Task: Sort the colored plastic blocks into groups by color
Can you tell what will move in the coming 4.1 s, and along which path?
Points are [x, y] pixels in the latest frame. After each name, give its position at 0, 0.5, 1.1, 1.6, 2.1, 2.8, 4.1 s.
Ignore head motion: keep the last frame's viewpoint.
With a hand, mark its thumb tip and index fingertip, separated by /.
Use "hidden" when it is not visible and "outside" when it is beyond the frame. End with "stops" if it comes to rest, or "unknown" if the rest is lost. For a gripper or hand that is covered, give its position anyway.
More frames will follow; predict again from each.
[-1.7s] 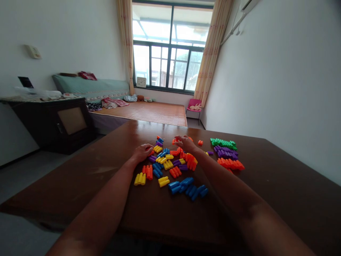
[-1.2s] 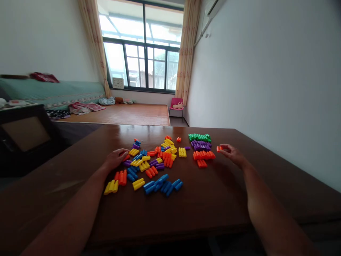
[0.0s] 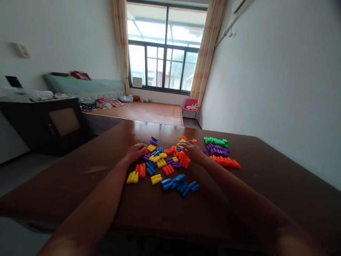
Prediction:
orange plastic block: hidden [178, 145] [244, 160] [239, 161] stops
orange plastic block: hidden hidden hidden hidden hidden [175, 153] [244, 162]
right hand: [183, 150]/[178, 146] [176, 149]/[176, 145] [242, 155]/[245, 161] [235, 154]/[238, 161] [239, 155]/[240, 160] [177, 155]/[173, 153] [239, 165]/[239, 158]

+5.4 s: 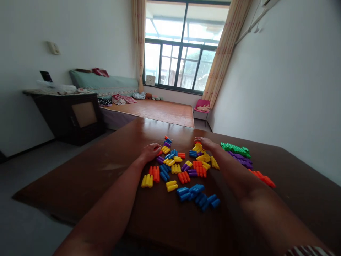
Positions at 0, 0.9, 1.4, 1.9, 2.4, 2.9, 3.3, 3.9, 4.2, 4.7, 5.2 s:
orange plastic block: [198, 143] [252, 160] [219, 174] [273, 170] [272, 176] [272, 176] [273, 178] [274, 182] stops
yellow plastic block: hidden [238, 149] [200, 170] [191, 172] [191, 172] [191, 172] [191, 172] [189, 159] [181, 156] [179, 159] [179, 159]
yellow plastic block: hidden [245, 153] [207, 169] [199, 173] [199, 173] [199, 173] [199, 173] [196, 159] [187, 158] [197, 159] hidden
left hand: [161, 149]/[162, 149] [161, 147]/[161, 148] [162, 146]/[161, 148] [162, 147]/[161, 148] [161, 147]/[160, 147] [162, 148]/[161, 148] [162, 148]/[162, 148] [167, 146]/[169, 144] [180, 159]/[182, 152] [165, 144]/[167, 142] [155, 145]/[155, 145]
right hand: [203, 146]/[195, 143] [247, 159]/[249, 158] [214, 178]/[212, 171] [272, 165]/[272, 167] [267, 171]/[272, 178] [263, 172]/[268, 176] [256, 163]/[255, 162] [193, 163]/[193, 156] [186, 161]/[184, 153] [201, 157]/[198, 152] [214, 153]/[210, 151]

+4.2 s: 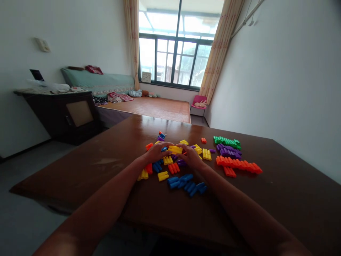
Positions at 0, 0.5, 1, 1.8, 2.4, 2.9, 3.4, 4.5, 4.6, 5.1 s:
yellow plastic block: [179, 151] [188, 152] hidden hidden hidden hidden hidden hidden hidden hidden
yellow plastic block: hidden hidden hidden [203, 150] [262, 159] [251, 149] stops
yellow plastic block: hidden hidden hidden hidden hidden hidden [196, 149] [269, 152] [271, 159] [251, 147]
left hand: [171, 152]/[174, 146] [158, 139]/[160, 137] [148, 140]/[149, 140] stops
right hand: [177, 154]/[176, 147] [192, 150]/[190, 145] [203, 145]/[200, 144] [201, 151]/[197, 146] [258, 158]/[259, 154] [248, 150]/[249, 148] [266, 145]/[267, 145] [263, 145]/[265, 143] [269, 151]/[269, 148] [251, 150]/[250, 144]

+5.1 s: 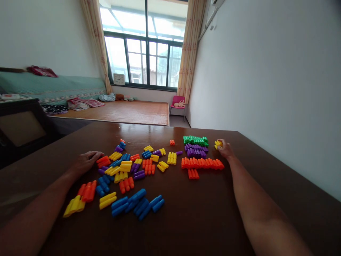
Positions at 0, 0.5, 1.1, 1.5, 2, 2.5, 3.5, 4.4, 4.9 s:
yellow plastic block: [126, 166] [126, 166] [126, 166] [136, 165] [145, 168] [146, 169] [170, 162] [216, 136] [212, 139]
left hand: [102, 154]/[103, 155] [102, 154]/[104, 156] [114, 157]/[120, 154] [131, 171]/[138, 160] [140, 176]/[145, 165] [140, 174]/[143, 169] [82, 211]/[98, 180] [155, 184]/[161, 179] [176, 174]/[184, 156]
right hand: [219, 146]/[218, 141] [221, 148]/[219, 142] [205, 138]/[202, 132] [154, 168]/[150, 160] [145, 169]/[145, 168] [147, 170]/[145, 164] [169, 170]/[168, 158] [214, 139]/[215, 136] [211, 141]/[213, 138]

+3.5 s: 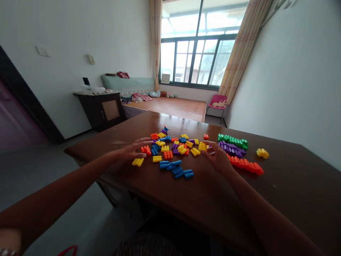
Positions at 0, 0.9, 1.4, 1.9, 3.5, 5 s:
yellow plastic block: [203, 146] [259, 136] [254, 139] [260, 142] [270, 154] [270, 154]
long yellow plastic block: [205, 148] [205, 148] [206, 150] [196, 148] stops
left hand: [146, 156]/[153, 143] [188, 159]/[193, 158] [206, 160]/[216, 149] unknown
right hand: [202, 150]/[203, 142] [255, 138]/[258, 136] [251, 140]/[255, 138] [256, 142]/[260, 141] [286, 154]/[291, 147] [282, 146]/[288, 145]

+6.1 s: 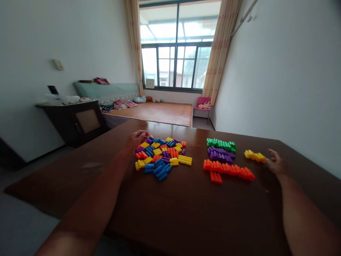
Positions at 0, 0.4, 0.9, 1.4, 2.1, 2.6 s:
yellow plastic block: [174, 161] [174, 161] [174, 161] [173, 163] [219, 138] hidden
left hand: [148, 133]/[148, 134] [154, 152]/[157, 150] [149, 160]/[154, 155] [174, 167]/[178, 160] [176, 154]/[180, 145] [168, 148]/[172, 146]
right hand: [265, 158]/[266, 150] [258, 143]/[257, 133] [232, 138]/[228, 133] [213, 145]/[208, 141] [220, 142]/[222, 139] unknown

